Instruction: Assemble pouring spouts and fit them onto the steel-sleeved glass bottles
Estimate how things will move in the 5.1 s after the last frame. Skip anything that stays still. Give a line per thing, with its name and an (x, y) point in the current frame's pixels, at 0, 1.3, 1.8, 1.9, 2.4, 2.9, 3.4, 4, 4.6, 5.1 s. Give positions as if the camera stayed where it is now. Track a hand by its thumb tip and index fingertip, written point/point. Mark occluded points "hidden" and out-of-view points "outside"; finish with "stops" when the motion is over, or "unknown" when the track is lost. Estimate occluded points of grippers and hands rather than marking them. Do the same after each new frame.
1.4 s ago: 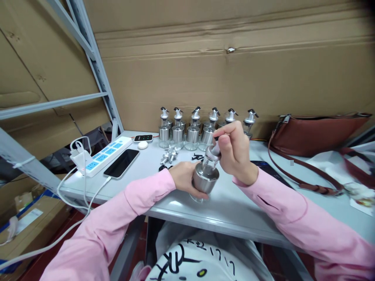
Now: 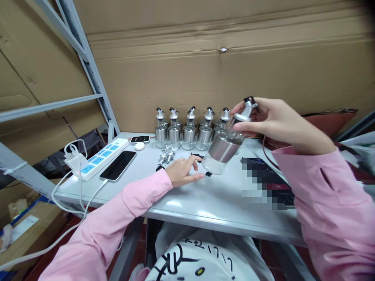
steel-sleeved glass bottle with spout: (224, 147) (235, 135) stops
silver pouring spout: hidden hidden hidden hidden (169, 155) (171, 154) (183, 158) (186, 158) (190, 152) (188, 155)
left hand: (203, 176)/(201, 162) (202, 176)/(204, 168) (200, 171)/(202, 163) (195, 163)/(197, 157) (164, 153)/(168, 150) (171, 157)/(171, 156) (180, 156)/(177, 158) (183, 156)/(179, 158) (187, 162)/(183, 159) (188, 167)/(184, 160)
right hand: (229, 127)/(231, 116) (234, 127)/(239, 121) unknown

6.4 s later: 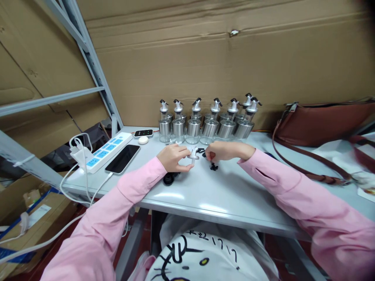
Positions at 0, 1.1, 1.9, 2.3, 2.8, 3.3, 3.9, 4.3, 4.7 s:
small black spout cap: hidden hidden (207, 158) (200, 151) stops
right hand: (217, 160)/(209, 163) (211, 152)/(205, 155) (210, 164)/(211, 165) (208, 159)/(205, 161) (203, 152)/(197, 148) (200, 152)/(200, 148) (200, 145)/(193, 146) (200, 149)/(194, 150) (200, 150)/(193, 150)

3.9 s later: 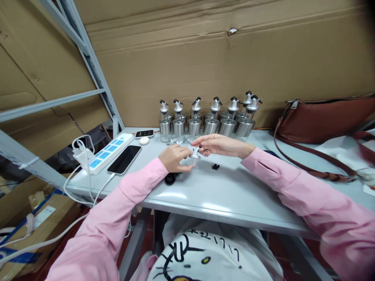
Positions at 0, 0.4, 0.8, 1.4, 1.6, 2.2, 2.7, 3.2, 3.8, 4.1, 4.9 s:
silver pouring spout: (195, 153) (195, 153) (195, 154) (193, 150) (193, 148) (194, 148) (195, 149) (195, 148) (198, 146) stops
round black stopper: hidden hidden hidden hidden (175, 164) (176, 164) (183, 160) (186, 155) (190, 150) (191, 153) (192, 154)
left hand: (193, 164)/(189, 159) (193, 165)/(191, 158) (193, 166)/(191, 159) (188, 158)/(187, 155) (176, 151)/(181, 153) (177, 159)/(177, 161) (181, 159)/(184, 158) (186, 158)/(186, 154) (188, 156)/(185, 153) (189, 156)/(189, 152) (187, 156)/(189, 153)

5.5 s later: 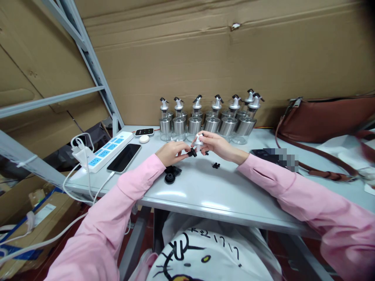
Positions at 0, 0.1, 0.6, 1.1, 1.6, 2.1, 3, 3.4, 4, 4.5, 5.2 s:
silver pouring spout: (199, 141) (198, 142) (200, 142) (200, 146) (197, 144) (195, 145) (195, 149) (196, 150) (194, 147) (194, 148) (192, 152)
left hand: (188, 156)/(189, 153) (188, 156)/(188, 154) (188, 153)/(188, 151) (191, 155)/(190, 153) (190, 155)/(188, 152) (190, 158)/(194, 145) (190, 162)/(193, 152) (190, 162)/(195, 154) (191, 161)/(196, 147) (190, 160)/(196, 149) (189, 163)/(187, 159)
right hand: (197, 138)/(197, 140) (196, 138)/(197, 140) (200, 137)/(201, 139) (200, 143)/(202, 140) (200, 145)/(198, 139) (195, 154)/(197, 148) (194, 162)/(199, 154) (195, 163)/(200, 154) (194, 160)/(197, 150) (195, 158)/(196, 150) (196, 162)/(192, 151)

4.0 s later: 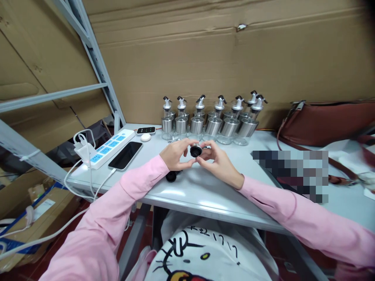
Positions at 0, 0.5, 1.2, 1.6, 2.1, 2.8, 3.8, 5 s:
silver pouring spout: (197, 147) (196, 147) (195, 151) (195, 152) (195, 153) (194, 156) (196, 152) (196, 148)
round black stopper: (196, 151) (196, 153) (195, 155) (195, 157) (194, 157) (194, 160) (196, 156) (196, 154)
left hand: (194, 160)/(199, 147) (193, 159)/(199, 148) (191, 162)/(189, 158) (191, 163)/(189, 159) (191, 164)/(187, 160) (191, 165)/(186, 163) (192, 163)/(188, 161) (198, 160)/(198, 151)
right hand: (196, 159)/(200, 149) (198, 158)/(199, 149) (198, 162)/(195, 150) (199, 163)/(195, 151) (198, 164)/(195, 155) (199, 166)/(197, 159) (196, 164)/(198, 157) (200, 155)/(202, 154)

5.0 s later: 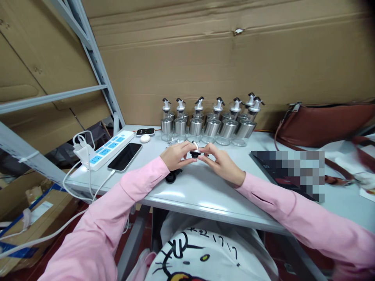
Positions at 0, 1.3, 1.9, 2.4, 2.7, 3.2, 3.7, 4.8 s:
black spout lever: hidden (207, 153) (207, 151) (202, 146) (201, 147) (200, 148) (200, 149) (202, 151)
left hand: (197, 161)/(197, 152) (194, 162)/(195, 155) (190, 160)/(196, 157) (189, 161)/(197, 157) (189, 161)/(197, 157) (190, 161)/(197, 157) (190, 162)/(198, 159) (195, 159)/(197, 159)
right hand: (199, 156)/(201, 155) (213, 153)/(211, 154) (212, 152)/(212, 152) (203, 150)/(208, 151) (202, 151)/(207, 152) (201, 154)/(206, 153) (200, 155)/(205, 155) (204, 155)/(198, 156)

